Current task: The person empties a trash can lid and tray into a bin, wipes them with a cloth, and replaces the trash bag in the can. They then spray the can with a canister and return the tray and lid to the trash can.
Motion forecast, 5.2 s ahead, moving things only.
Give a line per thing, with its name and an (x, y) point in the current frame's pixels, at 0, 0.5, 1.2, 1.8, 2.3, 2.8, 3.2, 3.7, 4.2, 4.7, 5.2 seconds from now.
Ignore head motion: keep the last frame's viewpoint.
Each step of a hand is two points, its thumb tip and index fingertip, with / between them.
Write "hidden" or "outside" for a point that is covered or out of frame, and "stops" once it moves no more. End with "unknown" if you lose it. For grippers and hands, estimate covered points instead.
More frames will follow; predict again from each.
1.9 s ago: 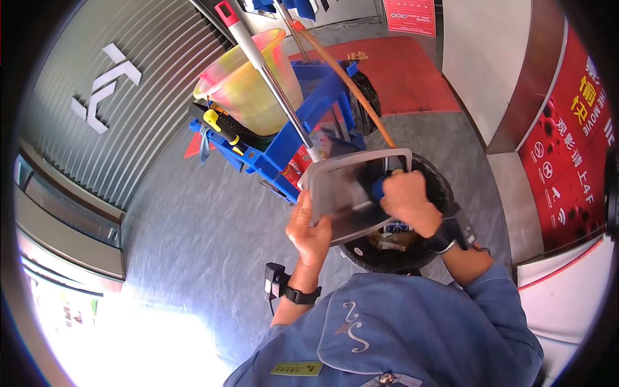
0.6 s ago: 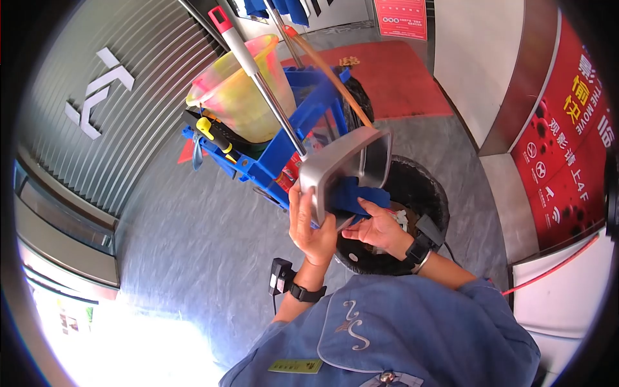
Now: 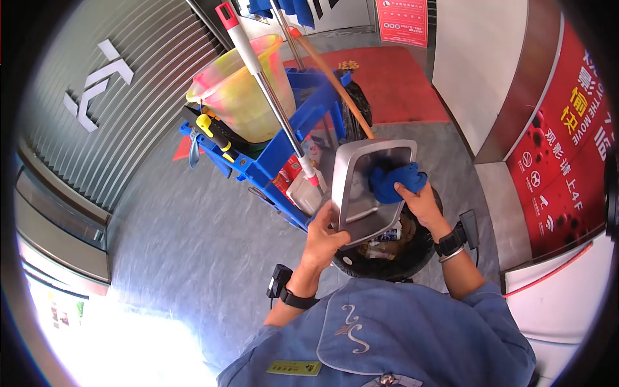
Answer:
stainless steel tray: (373, 191) (353, 173) (380, 188) (377, 193) (380, 192) (387, 197) (386, 195) (360, 175) (321, 101) (325, 80) (314, 76)
blue cleaning cloth: (397, 182) (386, 205) (374, 184) (374, 168) (379, 185) (384, 180) (380, 190) (429, 254) (459, 235) (480, 253) (479, 257)
left hand: (347, 237)/(343, 203) (352, 223)/(343, 195) (366, 231)/(352, 202) (361, 231)/(357, 201) (365, 239)/(365, 213) (371, 244)/(372, 216) (372, 242)/(368, 210) (346, 219)/(339, 190) (307, 119)/(303, 118) (308, 70)/(309, 68) (302, 40)/(296, 40)
right hand: (396, 186)/(396, 178) (378, 218)/(375, 217) (383, 194)/(378, 177) (387, 176)/(382, 154) (379, 191)/(375, 184) (393, 185)/(395, 177) (386, 201)/(384, 193) (434, 245)/(417, 240) (462, 239)/(461, 223) (482, 257)/(484, 245) (480, 262)/(484, 252)

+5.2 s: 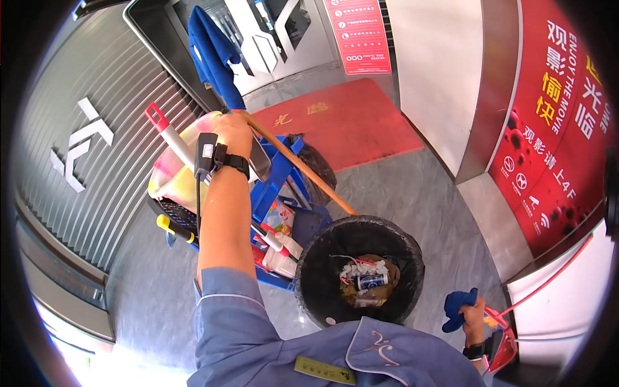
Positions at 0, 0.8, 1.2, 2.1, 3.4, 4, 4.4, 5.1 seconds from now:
stainless steel tray: (257, 158) (254, 147) (245, 149) stops
blue cleaning cloth: (458, 308) (459, 311) (497, 296) (344, 309) (312, 292) (229, 310) (223, 287) hidden
left hand: (235, 125)/(230, 125) (246, 144)/(243, 126) (279, 173)/(279, 150) (324, 311)/(327, 291) (309, 310)/(311, 305) (207, 279)/(209, 278) (204, 265)/(206, 265) (234, 252)/(240, 249)
right hand: (460, 312)/(463, 302) (462, 316)/(465, 306) (503, 298)/(505, 290) (375, 310)/(378, 299) (323, 279)/(315, 272) (333, 302)/(329, 304) (335, 304)/(333, 306) (384, 334)/(381, 335)

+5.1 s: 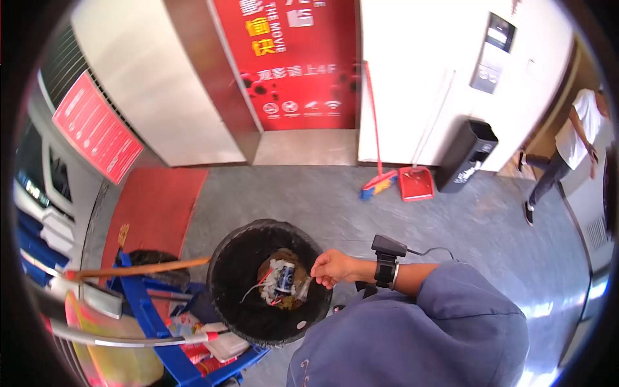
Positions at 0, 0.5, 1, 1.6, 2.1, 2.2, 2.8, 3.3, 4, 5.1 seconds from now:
left hand: (187, 373)/(187, 367) (260, 304)/(261, 302) (331, 280)/(331, 280) (381, 168)/(378, 172) (440, 136)/(437, 135) (458, 135)/(457, 134) (482, 135)/(482, 136) (478, 166)/(480, 168) (481, 161)/(480, 161) (464, 156)/(463, 156)
right hand: (311, 273)/(312, 277) (377, 235)/(375, 239) (527, 160)/(525, 160) (562, 107)/(554, 113) (541, 109)/(535, 112) (530, 119)/(527, 123) (520, 158)/(521, 162) (516, 189)/(518, 191) (514, 200)/(515, 202) (512, 202)/(513, 203)

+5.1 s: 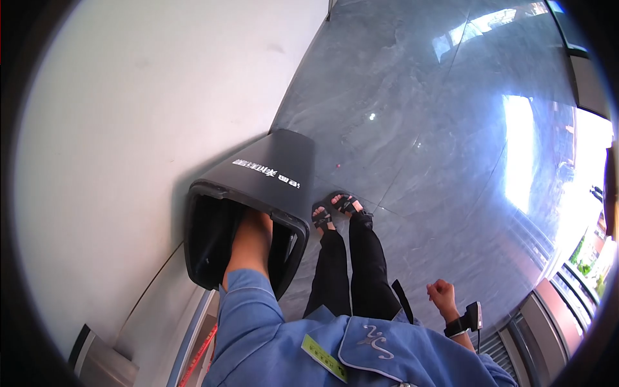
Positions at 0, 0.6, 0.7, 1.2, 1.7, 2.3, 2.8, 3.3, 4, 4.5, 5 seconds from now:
black lined inner bucket with wire handle: hidden hidden hidden (258, 220) (244, 279) (242, 313) (246, 329) (231, 334) (261, 225) (244, 295) (233, 328)
white paper scrap: hidden hidden hidden hidden hidden (246, 325) (265, 341) (272, 336) (279, 248) (263, 314) (251, 344)
left hand: (263, 178)/(260, 174) (268, 177)/(266, 174) (270, 177)/(268, 173) (257, 216)/(257, 215) (235, 282)/(237, 275) (239, 307)/(243, 305) (258, 325)/(261, 320) (256, 321)/(258, 316) (276, 229)/(277, 226) (270, 298)/(256, 293) (252, 328)/(239, 321)
right hand: (429, 284)/(431, 293) (429, 283)/(431, 290) (429, 282)/(431, 290) (427, 276)/(431, 282) (420, 274)/(429, 279) (379, 328)/(393, 323) (304, 349)/(305, 344) (275, 338)/(254, 328) (396, 292)/(397, 284) (385, 303)/(386, 294) (375, 320)/(374, 310)

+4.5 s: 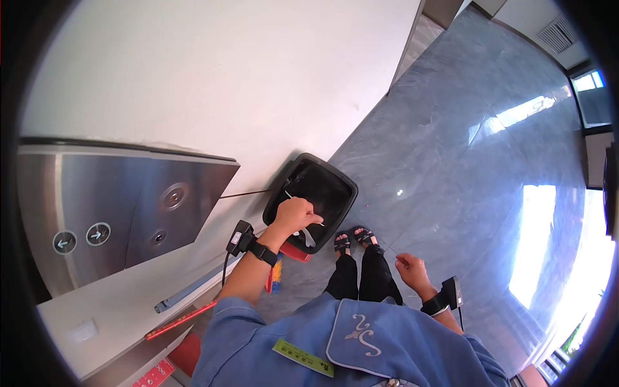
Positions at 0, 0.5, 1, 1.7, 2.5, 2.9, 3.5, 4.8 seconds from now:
black lined inner bucket with wire handle: (313, 198) (306, 200) (288, 244) outside outside outside outside outside
white paper scrap: (308, 237) (290, 254) (296, 305) outside outside hidden hidden hidden
left hand: (321, 220)/(310, 218) (304, 229)/(294, 226) (311, 270)/(298, 265) outside outside outside outside outside
right hand: (397, 262)/(398, 257) (391, 262)/(390, 254) (343, 287)/(340, 267) outside outside outside outside outside

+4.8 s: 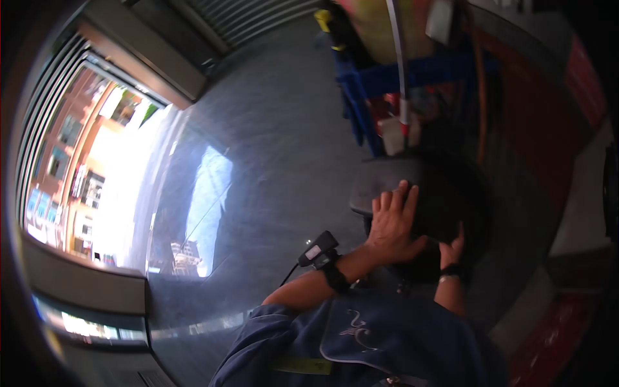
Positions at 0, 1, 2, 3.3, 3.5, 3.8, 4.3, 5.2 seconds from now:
black lined inner bucket with wire handle: (411, 198) (440, 163) (411, 188) (373, 221) (386, 195) (379, 214) (406, 216) (453, 253)
left hand: (420, 235)/(412, 184) (422, 153)/(408, 119) (392, 180)/(392, 151) (319, 214)/(326, 209) (332, 197)/(337, 187) (328, 198)/(334, 194) (339, 214)/(350, 214) (413, 221)/(424, 229)
right hand: (457, 227)/(457, 217) (483, 197)/(478, 190) (472, 208)/(466, 203) (427, 212)/(424, 215) (451, 202)/(449, 200) (440, 219)/(441, 215) (421, 257)/(429, 246) (423, 339)/(432, 339)

